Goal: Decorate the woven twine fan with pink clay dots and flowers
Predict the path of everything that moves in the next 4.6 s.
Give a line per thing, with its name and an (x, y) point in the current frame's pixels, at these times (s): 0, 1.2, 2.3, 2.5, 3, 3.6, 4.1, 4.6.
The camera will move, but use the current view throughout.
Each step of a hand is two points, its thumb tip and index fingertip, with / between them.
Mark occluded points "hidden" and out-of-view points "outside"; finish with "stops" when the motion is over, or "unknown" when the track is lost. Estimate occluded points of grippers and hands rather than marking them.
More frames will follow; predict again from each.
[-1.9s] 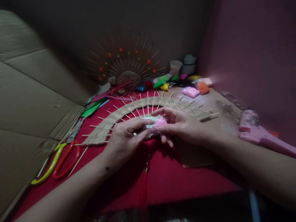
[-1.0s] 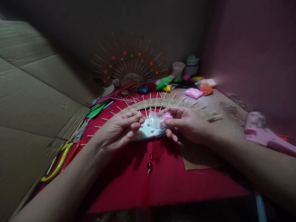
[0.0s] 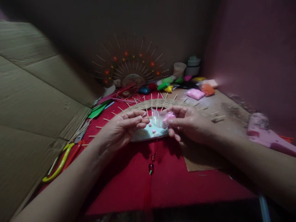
small clear bag of pink clay: (164, 118) (166, 116) (166, 115) (166, 115) (166, 115) (163, 118) (159, 126) (157, 125)
small pink clay dot: (142, 117) (141, 118) hidden hidden hidden (148, 130) stops
left hand: (143, 121)/(144, 113) (143, 118)/(144, 117) (149, 129)/(150, 129) (148, 129)/(151, 128) (145, 128)/(148, 128) (150, 121)/(150, 120) (154, 127)/(152, 118) (147, 121)/(136, 121)
right hand: (164, 123)/(163, 116) (167, 121)/(164, 113) (168, 120)/(165, 112) (168, 120)/(165, 112) (168, 121)/(165, 112) (165, 121)/(162, 114) (163, 127)/(159, 121) (161, 122)/(166, 121)

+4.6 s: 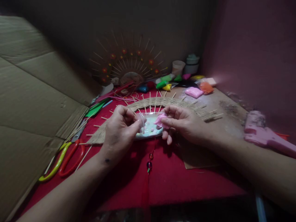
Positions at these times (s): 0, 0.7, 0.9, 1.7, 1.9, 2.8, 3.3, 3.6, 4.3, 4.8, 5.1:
small clear bag of pink clay: (155, 123) (157, 122) (157, 125) (157, 126) (157, 129) (159, 126) (162, 118) (163, 115) (164, 113) (165, 111) (167, 109)
small pink clay dot: hidden hidden hidden hidden hidden hidden (135, 113) (128, 114) (133, 112) hidden hidden
left hand: (145, 119)/(134, 119) (150, 125)/(150, 129) (149, 124)/(148, 131) (154, 128)/(156, 122) (155, 130)/(158, 129) (152, 131)/(148, 136) (138, 111)/(138, 117) (133, 115)/(128, 117) (137, 109)/(136, 112) (137, 109)/(137, 107) (138, 113)/(133, 113)
right hand: (159, 120)/(164, 119) (161, 119)/(163, 117) (163, 119)/(161, 118) (159, 124)/(164, 120) (159, 127)/(164, 122) (160, 129)/(166, 117) (164, 120)/(161, 111) (165, 117)/(163, 108) (165, 117)/(164, 108) (166, 114)/(165, 106) (168, 111)/(167, 104)

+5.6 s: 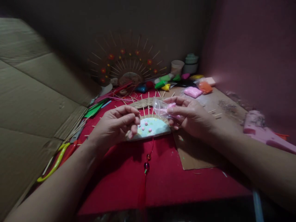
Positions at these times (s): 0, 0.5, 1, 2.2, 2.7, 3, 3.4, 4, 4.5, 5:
small clear bag of pink clay: (165, 109) (164, 109) (164, 108) (164, 109) (164, 109) (165, 109) (161, 112) (161, 116) (159, 119) (160, 122)
left hand: (138, 116)/(138, 114) (144, 119)/(144, 115) (154, 121)/(157, 119) (153, 121)/(152, 127) (154, 122)/(155, 125) (154, 121)/(156, 123) (147, 114)/(147, 113) (152, 121)/(151, 117) (156, 124)/(157, 119) (155, 124)/(157, 127)
right hand: (166, 110)/(165, 102) (166, 110)/(165, 102) (167, 110)/(166, 102) (167, 110)/(166, 103) (167, 111)/(165, 103) (167, 111)/(165, 103) (164, 116)/(161, 107) (162, 118)/(158, 109) (160, 121)/(157, 113) (159, 123)/(155, 115)

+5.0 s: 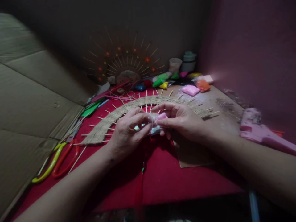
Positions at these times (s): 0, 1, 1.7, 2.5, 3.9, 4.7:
small clear bag of pink clay: (157, 120) (160, 112) stops
small pink clay dot: hidden hidden (134, 119) (127, 114) (133, 119) hidden
left hand: (152, 123)/(155, 126) (136, 124)/(138, 127) (135, 121)/(135, 118) (129, 117)/(132, 111) (133, 121)/(134, 119) (137, 125)/(139, 123)
right hand: (156, 122)/(152, 114) (159, 115)/(158, 107) stops

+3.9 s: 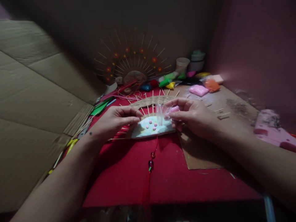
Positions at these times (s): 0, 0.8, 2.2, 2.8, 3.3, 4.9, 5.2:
small clear bag of pink clay: (168, 113) (168, 113) (168, 113) (164, 115) (164, 116) (188, 101) (209, 130)
left hand: (141, 120)/(142, 118) (144, 125)/(146, 122) (144, 120)/(144, 121) (150, 119)/(150, 116) (152, 119)/(153, 111) (134, 111)/(135, 110) (136, 113)/(135, 112)
right hand: (167, 116)/(165, 107) (166, 115)/(165, 108) (167, 116)/(165, 107) (164, 118)/(162, 109) (163, 120)/(159, 109) (195, 103)/(193, 96) (212, 121)/(213, 120)

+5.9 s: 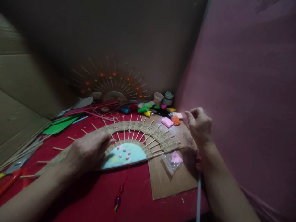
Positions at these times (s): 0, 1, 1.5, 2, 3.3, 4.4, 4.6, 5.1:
left hand: (109, 141)/(109, 145) (98, 131)/(98, 128) (97, 127)/(94, 124) (99, 127)/(96, 124) (105, 134)/(103, 133) (109, 142)/(110, 137) stops
right hand: (186, 112)/(190, 116) (196, 111)/(193, 123) (194, 110)/(197, 114) (201, 109)/(200, 114) (196, 111)/(194, 117) (221, 108)/(223, 115) (225, 109)/(224, 117) (215, 108)/(207, 124)

